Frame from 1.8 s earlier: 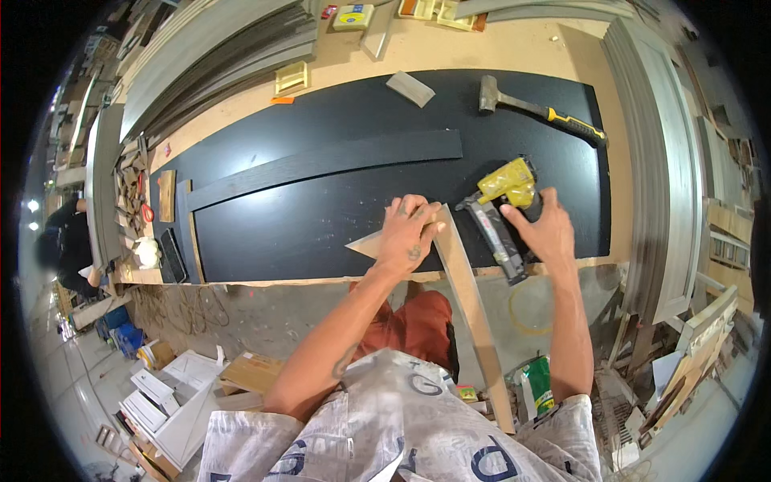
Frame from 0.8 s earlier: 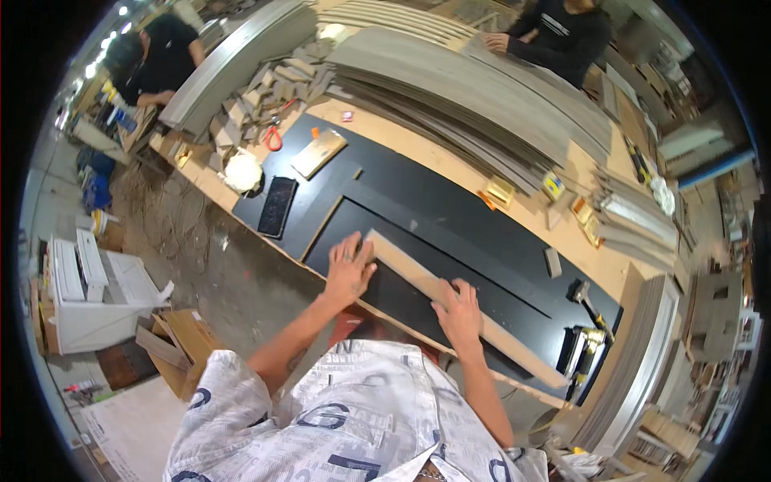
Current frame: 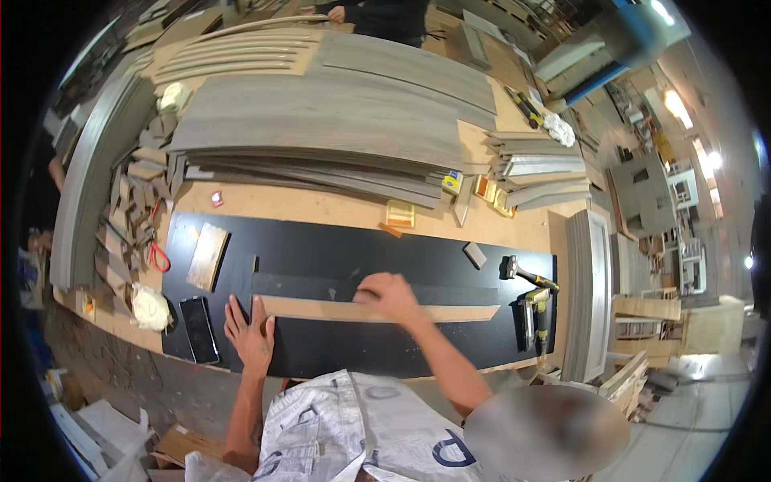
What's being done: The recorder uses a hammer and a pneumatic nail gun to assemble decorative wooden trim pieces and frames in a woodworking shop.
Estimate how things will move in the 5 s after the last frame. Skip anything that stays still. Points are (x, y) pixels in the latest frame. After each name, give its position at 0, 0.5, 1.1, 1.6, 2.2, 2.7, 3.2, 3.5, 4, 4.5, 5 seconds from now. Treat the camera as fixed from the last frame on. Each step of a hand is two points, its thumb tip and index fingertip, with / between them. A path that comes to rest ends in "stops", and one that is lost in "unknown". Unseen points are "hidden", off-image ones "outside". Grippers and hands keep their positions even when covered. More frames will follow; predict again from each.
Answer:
L-shaped wooden trim assembly: (371, 312) (386, 298) stops
long mitered wooden strip: hidden hidden (560, 233) (494, 399) (531, 435) (501, 418) (484, 413) (484, 411) (483, 411) (484, 414) (478, 407)
short mitered wooden piece: hidden hidden hidden hidden (387, 338) (445, 355) (464, 342) (472, 345) (473, 345) (462, 340) (463, 343)
left hand: (269, 320)/(256, 300) (274, 326)/(259, 301) (207, 295)/(208, 291) (119, 271)/(111, 269) (372, 363)/(376, 329) (436, 348)/(450, 325) (460, 364)/(465, 348) (477, 372)/(471, 371) (473, 361)/(469, 367) (459, 347)/(465, 329) (473, 348)/(466, 333)
right hand: (367, 287)/(373, 272) (511, 204)/(519, 205) (560, 236)/(558, 237) (531, 391)/(533, 357) (534, 415)/(535, 401) (502, 402)/(499, 390) (489, 402)/(481, 391) (492, 408)/(483, 396) (489, 408)/(484, 399) (488, 404)/(482, 393) (482, 399)/(476, 390)

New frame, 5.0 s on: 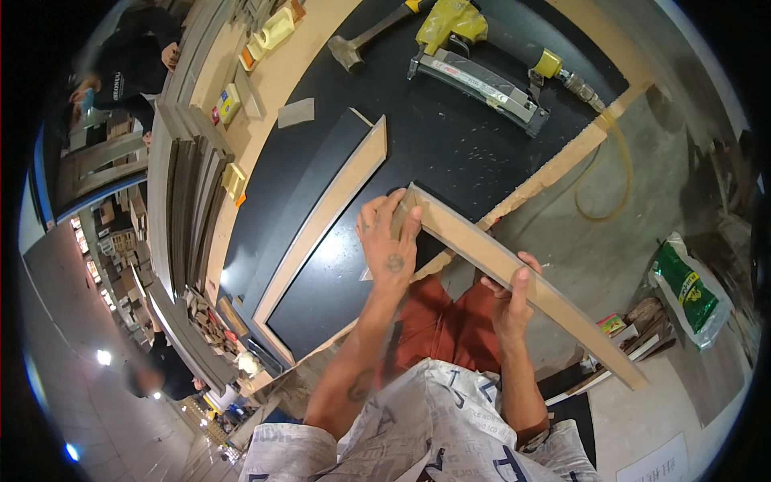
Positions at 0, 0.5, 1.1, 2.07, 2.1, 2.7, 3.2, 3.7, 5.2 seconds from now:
yellow pneumatic nail gun: (476, 57) (476, 57) (476, 57) (476, 57) (476, 57) (476, 57) (478, 68) (472, 141) (466, 58)
short mitered wooden piece: (398, 219) (395, 223) (397, 223) (399, 225) (398, 226) (383, 257) (384, 261) (387, 264) (403, 252)
left hand: (423, 210)/(400, 195) (422, 210)/(404, 198) (427, 208)/(403, 199) (428, 206)/(404, 198) (428, 206)/(405, 198) (431, 205)/(410, 195) (436, 199)/(416, 191) (440, 198)/(421, 189) (447, 192)/(429, 184)
right hand: (528, 271)/(522, 251) (527, 272)/(523, 253) (530, 272)/(524, 251) (526, 271)/(523, 251) (526, 271)/(523, 251) (467, 309)/(455, 307) (504, 60)/(497, 25) (476, 142)/(518, 108) (494, 61)/(502, 19)

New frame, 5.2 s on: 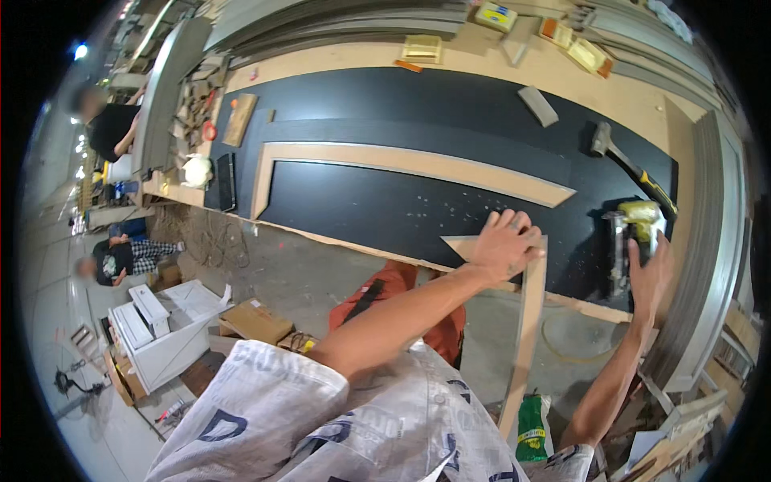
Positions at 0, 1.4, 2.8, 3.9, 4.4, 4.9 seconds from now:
long mitered wooden strip: (528, 337) (617, 246) (414, 227) (422, 219) (397, 237) (391, 238)
short mitered wooden piece: (470, 247) hidden (569, 241) (597, 220) (576, 230) (575, 232)
left hand: (542, 255)/(535, 237) (411, 282)/(394, 193) (341, 228)/(341, 204) (336, 227)/(341, 209) (325, 240)/(336, 216) (325, 240)/(333, 214)
right hand: (629, 241)/(652, 234) (656, 197)/(676, 176) (535, 259)/(537, 276) (583, 234)/(604, 222) (561, 248)/(589, 236) (559, 252)/(585, 240)

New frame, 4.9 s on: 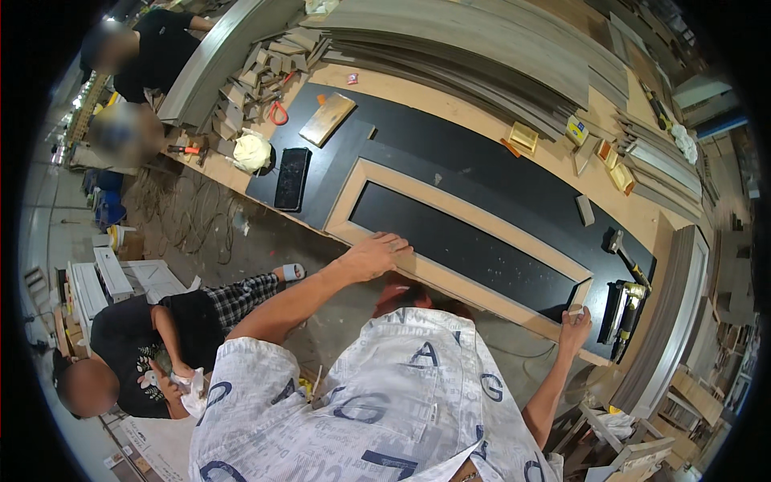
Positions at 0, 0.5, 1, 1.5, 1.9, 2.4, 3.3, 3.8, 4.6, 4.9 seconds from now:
L-shaped wooden trim assembly: (479, 219) (479, 219) (479, 219) (479, 219) (480, 231) (482, 234) (487, 238) stops
long mitered wooden strip: (448, 282) (448, 281) (444, 285) (481, 306) (470, 310) (470, 315) (471, 316) (459, 306) (437, 290) (440, 290)
left hand: (395, 271)/(409, 250) (395, 270)/(408, 249) (388, 273)/(404, 249) (561, 288)/(572, 271) (558, 285)/(569, 278) (555, 284)/(570, 278) (556, 284)/(573, 279) (556, 284)/(573, 278) (563, 284)/(571, 273) (573, 291)/(579, 278)
right hand: (566, 314)/(585, 308) (566, 309)/(586, 303) (557, 307)/(577, 302) (561, 296)/(579, 293) stops

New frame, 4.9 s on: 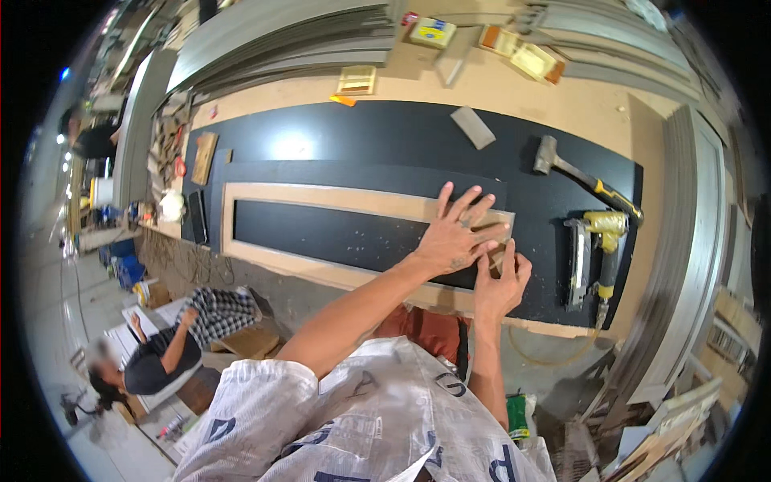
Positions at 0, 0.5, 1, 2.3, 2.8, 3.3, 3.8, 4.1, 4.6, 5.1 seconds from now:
yellow pneumatic nail gun: (595, 247) (595, 247) (595, 247) (546, 245) (560, 258) (490, 384) (309, 351) (276, 343) (286, 353) (278, 335)
L-shaped wooden trim assembly: (367, 201) (361, 203) (364, 203) (363, 199) (365, 194) (354, 187) stops
long mitered wooden strip: (337, 276) (339, 278) (341, 271) (341, 271) (341, 271) (341, 271) (335, 271) (332, 271) (327, 267) (316, 266)
left hand: (493, 244)/(501, 223) (485, 245)/(495, 227) (484, 244)/(495, 227) (489, 241)/(495, 225) (496, 241)/(502, 222) (239, 223)/(227, 196) unknown
right hand: (486, 258)/(511, 242) (478, 257)/(505, 241) (527, 259)/(545, 244) (548, 241)/(575, 250) (568, 259)/(579, 254) (499, 389)/(497, 386) (303, 349)/(318, 347) (271, 344)/(288, 336) (282, 355)/(298, 346) (269, 330)/(280, 326)

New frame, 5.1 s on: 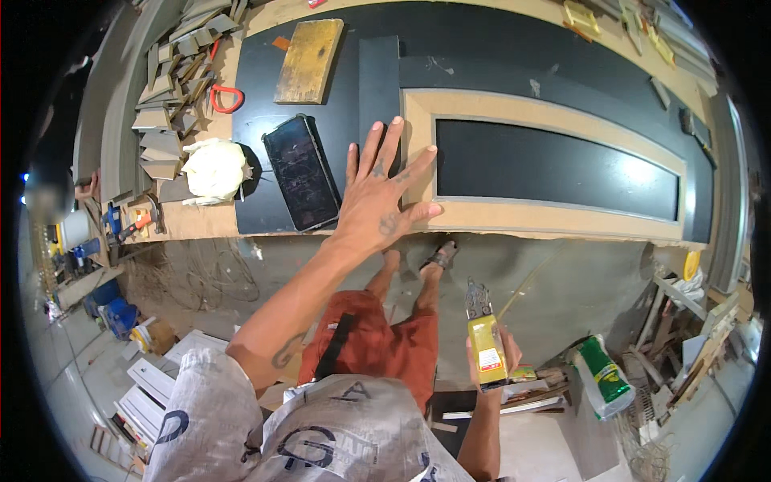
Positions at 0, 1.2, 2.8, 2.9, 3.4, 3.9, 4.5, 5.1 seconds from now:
yellow pneumatic nail gun: (484, 340) (413, 285) (620, 305) (660, 270) (691, 183) (746, 211) hidden (727, 289)
long mitered wooden strip: (554, 221) (518, 216) (597, 224) stops
left hand: (442, 214)/(431, 153) (429, 213)/(426, 148) (408, 214)/(409, 158) (389, 214)/(379, 162) (402, 232)/(351, 236) (711, 220)/(706, 163) (722, 269)/(734, 202) (555, 22)/(550, 20)
right hand: (469, 339)/(488, 325) (413, 279)/(426, 265) (606, 312)/(617, 306) (656, 273)/(654, 275) (694, 183)/(702, 168) unknown

